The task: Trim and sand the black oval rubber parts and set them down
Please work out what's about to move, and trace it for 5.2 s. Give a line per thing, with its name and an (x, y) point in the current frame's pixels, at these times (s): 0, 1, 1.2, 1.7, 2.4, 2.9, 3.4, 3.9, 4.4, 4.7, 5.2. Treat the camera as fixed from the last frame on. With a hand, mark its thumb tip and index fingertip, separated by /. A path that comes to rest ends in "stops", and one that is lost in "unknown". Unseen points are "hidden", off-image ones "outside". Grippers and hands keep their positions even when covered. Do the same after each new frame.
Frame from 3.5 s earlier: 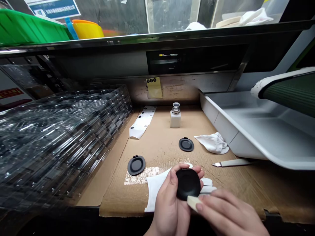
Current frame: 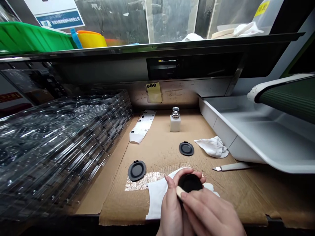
black oval rubber part: (190, 186) (190, 188) (190, 189) (189, 189) (186, 186) (188, 185) (184, 182) (186, 183) stops
beige half-round sanding pad: (182, 193) (185, 201) (200, 185) (210, 168) (188, 190) (187, 198) (206, 186) (193, 189) (190, 194) (188, 194) (196, 190)
left hand: (168, 174)/(191, 172) (168, 171)/(190, 171) (169, 170)/(191, 168) (168, 172)/(189, 168) (165, 175)/(188, 172) (167, 174)/(189, 171) (164, 168)/(183, 164) (170, 172)/(189, 169) stops
right hand: (192, 201)/(183, 188) (200, 210)/(187, 200) (210, 198)/(198, 185) (207, 171)/(207, 160) (196, 199)/(188, 190) (197, 202)/(189, 193) (211, 199)/(204, 187) (208, 206)/(193, 193) (207, 207)/(192, 195) (206, 207)/(192, 196) (213, 200)/(200, 187)

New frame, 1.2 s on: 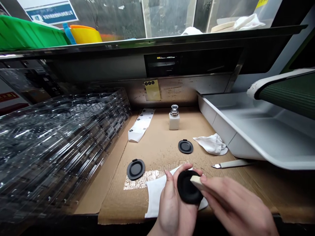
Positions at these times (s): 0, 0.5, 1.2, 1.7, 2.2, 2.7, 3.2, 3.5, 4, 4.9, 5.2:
black oval rubber part: (190, 187) (189, 187) (186, 185) (188, 183) (183, 181) (186, 182) (186, 183) (185, 182) (187, 183) (192, 186) (187, 182)
beige half-round sanding pad: (199, 184) (209, 166) (187, 189) (187, 197) (206, 185) (192, 187) (189, 192) (187, 193) (196, 189) (198, 178) (196, 191)
left hand: (168, 169)/(190, 167) (167, 170)/(188, 166) (164, 173)/(187, 170) (166, 172)/(189, 170) (163, 167)/(183, 162) (169, 170)/(188, 167) (169, 170)/(188, 168) (169, 170)/(187, 168) (170, 169)/(187, 166) (178, 169)/(194, 168) (174, 167)/(189, 165)
right hand: (209, 196)/(198, 184) (206, 169)/(206, 158) (195, 197)/(187, 189) (196, 201)/(188, 192) (211, 197)/(203, 186) (207, 204)/(192, 191) (207, 206)/(192, 194) (206, 205)/(191, 194) (212, 198)/(200, 186) (213, 189)/(201, 175) (215, 200)/(200, 186)

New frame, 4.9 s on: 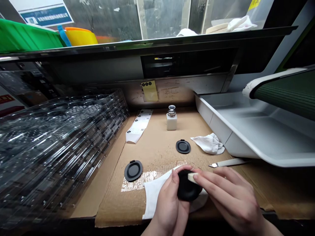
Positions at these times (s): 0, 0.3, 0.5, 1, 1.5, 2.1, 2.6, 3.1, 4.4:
black oval rubber part: (188, 186) (183, 182) (188, 183) (189, 188) (193, 194) (188, 187) (188, 195) (180, 182) (187, 202)
beige half-round sanding pad: (194, 178) (192, 190) (195, 173) (218, 175) (192, 188) (213, 179) (183, 168) (211, 167) (202, 174)
left hand: (175, 169)/(190, 168) (170, 168)/(185, 165) (174, 168)/(187, 165) (175, 168)/(192, 167) (178, 170)/(197, 175) (167, 168)/(191, 167) (170, 172)/(188, 167) (160, 165)/(180, 162) (182, 193)/(187, 172)
right hand: (209, 188)/(197, 175) (211, 199)/(196, 186) (210, 185)/(198, 172) (227, 183)/(219, 176) (210, 189)/(196, 186) (218, 187)/(214, 175) (193, 174)/(189, 165) (218, 174)/(212, 166) (204, 190)/(195, 188)

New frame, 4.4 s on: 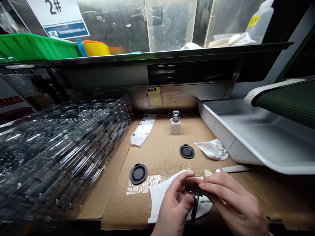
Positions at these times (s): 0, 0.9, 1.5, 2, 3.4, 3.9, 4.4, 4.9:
black oval rubber part: (195, 204) (198, 205) (200, 204) (191, 197) (190, 197) (186, 195) (159, 172) (150, 162)
metal trimming knife: (235, 168) (235, 168) (225, 174) (226, 178) (262, 192) (242, 178) stops
left hand: (191, 195)/(194, 175) outside/(199, 185) (210, 226)/(205, 185) (199, 215)/(197, 180) (194, 209)/(194, 180) (180, 184)/(186, 174) (141, 181)/(141, 165) (144, 170)/(147, 158)
right hand: (211, 193)/(202, 191) (219, 200)/(210, 196) (226, 172)/(223, 171) (229, 178)/(220, 174) (225, 183)/(219, 182) (198, 183)/(191, 174) (158, 160)/(161, 158) (195, 124)/(196, 118)

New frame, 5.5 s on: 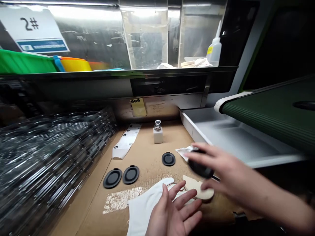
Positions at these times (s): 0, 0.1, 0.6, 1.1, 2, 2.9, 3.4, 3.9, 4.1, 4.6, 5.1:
black oval rubber part: (200, 165) (174, 199) (154, 196) (153, 196) (151, 192) (151, 192) (155, 196) (149, 197) (150, 200) (147, 192) (151, 193)
beige half-round sanding pad: (198, 189) (198, 189) (204, 179) (176, 190) (177, 212) (162, 206) (170, 190) (163, 189) (160, 184) (174, 193) (163, 203)
left hand: (165, 183)/(184, 183) (159, 184)/(177, 181) (150, 184)/(162, 175) (149, 186)/(160, 182) (148, 183)/(160, 180) (144, 184)/(163, 181) (149, 184)/(167, 180) (146, 184)/(162, 179) (150, 187)/(164, 180) (141, 183)/(159, 177) (143, 185)/(161, 182)
right hand: (203, 178)/(188, 151) (191, 210)/(176, 173) (207, 181)/(196, 168) (180, 198)/(168, 188) (180, 213)/(168, 206) (168, 207)/(156, 200) (174, 199)/(165, 187) (169, 200)/(159, 187) (162, 192)/(154, 181) (169, 195)/(163, 186) (166, 206)/(158, 198)

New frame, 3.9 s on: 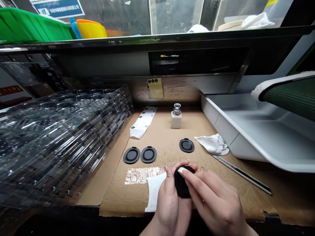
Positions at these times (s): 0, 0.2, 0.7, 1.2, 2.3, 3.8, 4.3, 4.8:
beige half-round sanding pad: (183, 172) (179, 167) (195, 177) (184, 185) (191, 187) (193, 186) (218, 161) (213, 169)
right hand: (196, 186)/(186, 171) (187, 176)/(179, 164) (196, 181)/(190, 171) (194, 192)/(186, 182) (202, 198)/(190, 188) (210, 188)/(195, 181) (221, 168)/(217, 158) (223, 178)/(217, 168)

